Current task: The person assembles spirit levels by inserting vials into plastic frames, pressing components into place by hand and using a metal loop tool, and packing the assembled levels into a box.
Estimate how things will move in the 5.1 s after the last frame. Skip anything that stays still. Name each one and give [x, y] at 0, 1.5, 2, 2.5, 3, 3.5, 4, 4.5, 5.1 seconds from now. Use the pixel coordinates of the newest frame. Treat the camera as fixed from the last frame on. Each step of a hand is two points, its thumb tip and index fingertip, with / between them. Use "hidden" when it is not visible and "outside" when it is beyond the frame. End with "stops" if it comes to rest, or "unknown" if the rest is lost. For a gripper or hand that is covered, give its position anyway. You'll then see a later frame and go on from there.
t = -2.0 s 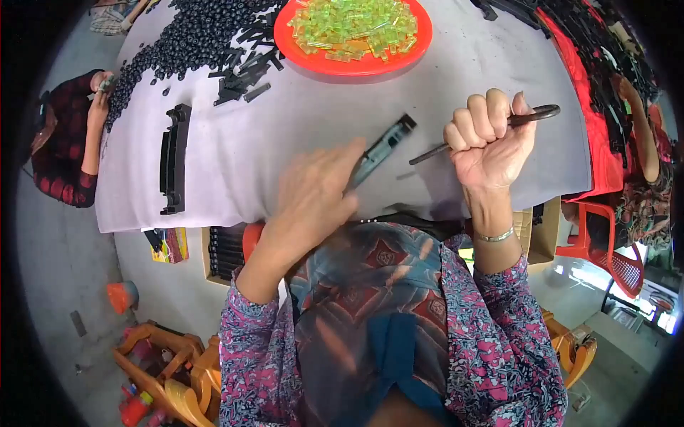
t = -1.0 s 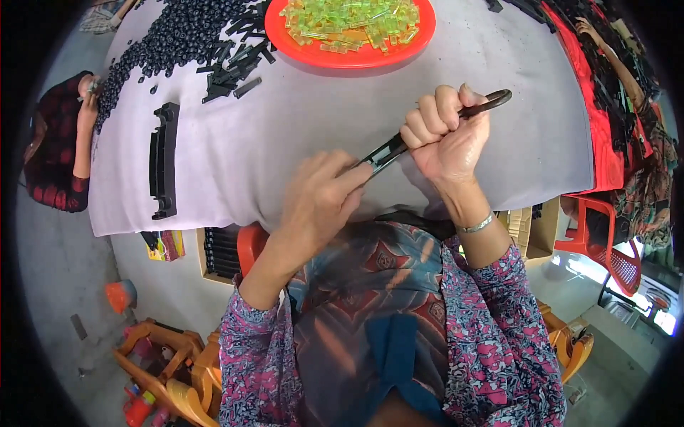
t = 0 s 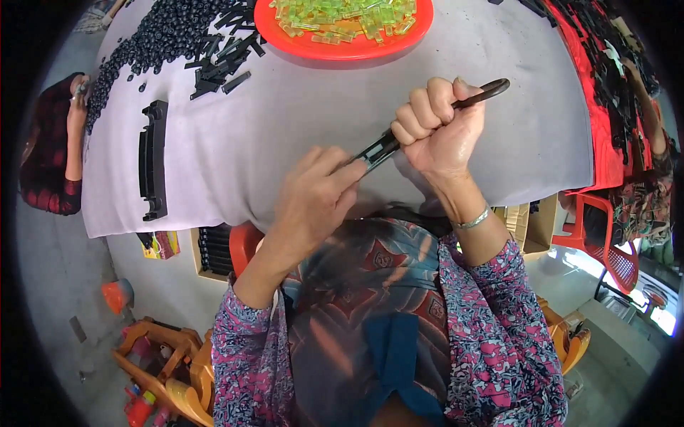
black plastic level frame: [358, 164] [361, 160] [360, 164] [359, 168] [355, 167] [359, 168] [356, 170] [204, 147] [170, 151]
left hand: [350, 184]/[361, 167] [347, 189]/[335, 179] [343, 192]/[333, 179] [344, 191]/[329, 185] [344, 192]/[336, 162] [338, 187]/[340, 147] [341, 193]/[337, 153] [212, 176]/[193, 167] [177, 169]/[168, 166]

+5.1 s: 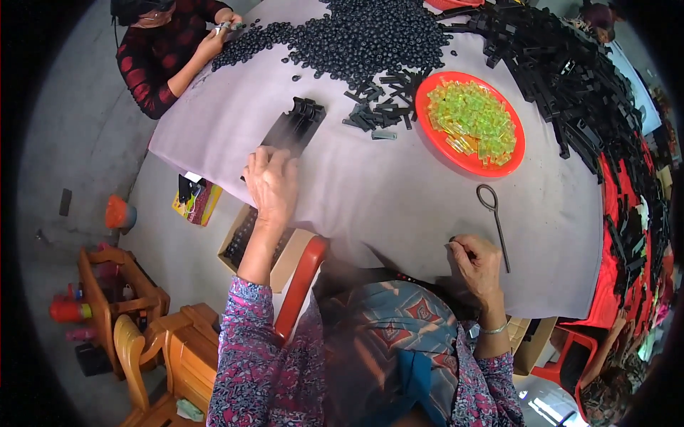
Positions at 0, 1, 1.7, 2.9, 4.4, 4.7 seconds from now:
black plastic level frame: hidden hidden hidden hidden [507, 189] [451, 198]
left hand: [292, 161]/[287, 154] [372, 203]/[375, 186] [374, 205]/[376, 189] [368, 221]/[374, 202] [392, 203]/[391, 180] [409, 184]/[402, 154]
right hand: [455, 245]/[457, 242] [447, 244]/[451, 242] [500, 210]/[505, 205] [515, 92]/[545, 90] [532, 215]/[528, 198] [471, 239]/[478, 209]

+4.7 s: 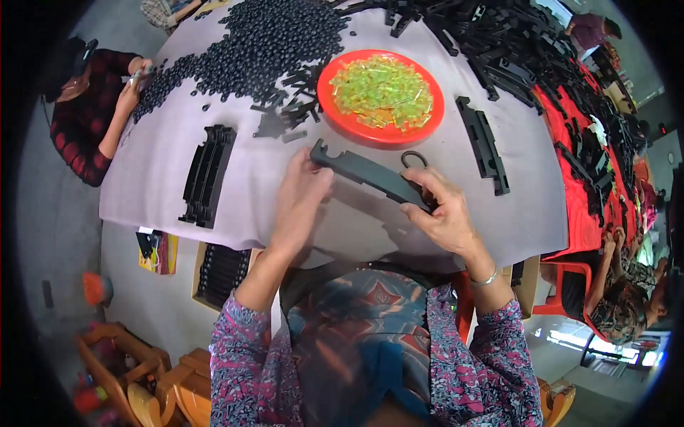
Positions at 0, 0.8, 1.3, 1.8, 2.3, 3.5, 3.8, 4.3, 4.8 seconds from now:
black plastic level frame: [373, 175] [374, 206] [373, 206] [371, 206] [369, 207] [380, 204] [372, 204] stops
green level vial: hidden hidden hidden hidden hidden [385, 194] [376, 205] [369, 202] [372, 200]
left hand: [325, 176]/[313, 149] [337, 214]/[340, 191] [293, 164]/[292, 145] [286, 144]/[291, 130] [338, 109]/[343, 92] [374, 199]/[383, 185] [362, 210]/[363, 183] [359, 215]/[357, 191] [367, 201]/[373, 191]
right hand: [407, 209]/[405, 178] [403, 219]/[408, 197] [404, 217]/[411, 193] [404, 216]/[411, 192] [402, 217]/[409, 194] [398, 200]/[399, 190] [393, 204]/[394, 196] [380, 202]/[384, 198] [380, 199]/[384, 196]

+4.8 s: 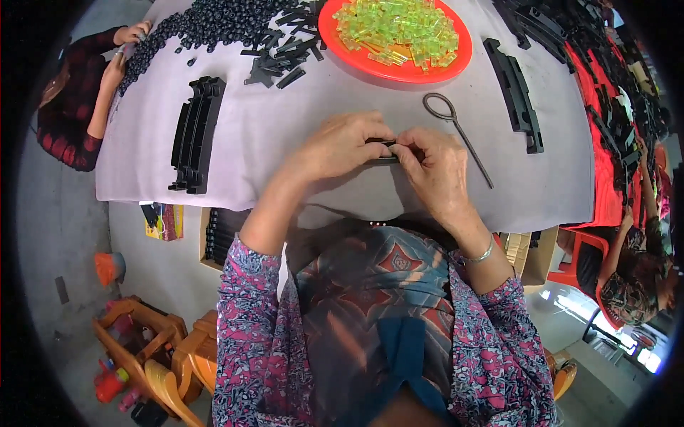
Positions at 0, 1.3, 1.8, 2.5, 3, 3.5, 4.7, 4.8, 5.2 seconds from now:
left hand: [383, 150]/[391, 138] [372, 154]/[378, 127] [366, 172]/[366, 143] [367, 168]/[368, 139] [363, 174]/[362, 142] [303, 122]/[295, 106] [282, 86]/[281, 73] [282, 85]/[279, 73] [291, 89]/[284, 83]
right hand: [398, 148]/[404, 145] [406, 173]/[405, 151] [390, 175]/[388, 157] [387, 175]/[383, 162] [443, 145]/[454, 130] [426, 156]/[433, 142] stops

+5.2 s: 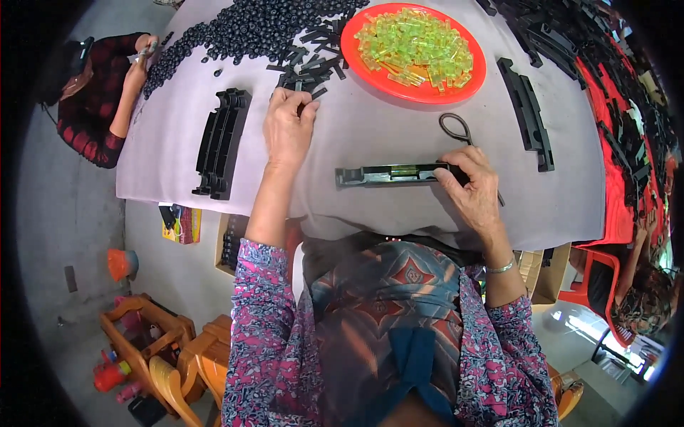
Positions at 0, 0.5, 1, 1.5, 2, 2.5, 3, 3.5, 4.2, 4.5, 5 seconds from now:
black plastic level frame: [401, 175] [401, 173] [401, 173] [403, 172] [404, 172] [404, 172] [404, 172] [404, 176] [410, 189] stops
small black plastic strip: hidden hidden hidden [288, 84] [421, 181] [424, 174] [425, 184] [433, 178] [421, 187] stops
left hand: [314, 105]/[307, 99] [305, 100]/[301, 90] [300, 98]/[294, 93] [288, 91]/[287, 84] [394, 175]/[406, 166] [407, 198]/[414, 192] [410, 205]/[417, 196] [391, 188]/[390, 165] [399, 203]/[402, 178] stops
right hand: [439, 172]/[445, 161] [440, 171]/[446, 160] [439, 172]/[445, 160] [444, 167]/[450, 155] [439, 179]/[434, 180] [433, 180]/[431, 184] [434, 187]/[434, 184] [447, 177]/[446, 177] [439, 187]/[438, 186] [438, 184]/[438, 180] [436, 181]/[445, 174]

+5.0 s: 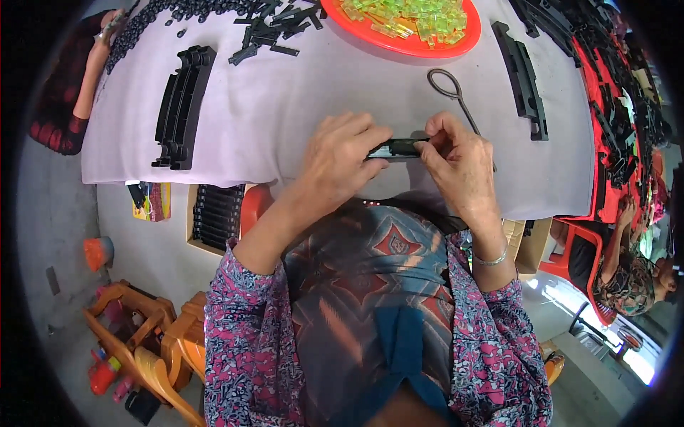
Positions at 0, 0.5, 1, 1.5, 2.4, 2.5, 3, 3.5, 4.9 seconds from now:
right hand: [423, 142]/[433, 135] [425, 142]/[433, 127] [422, 139]/[438, 127] [425, 139]/[439, 125] [423, 138]/[440, 128] [424, 139]/[440, 128] [424, 138]/[438, 122] [418, 146]/[425, 132] [408, 158]/[408, 149]

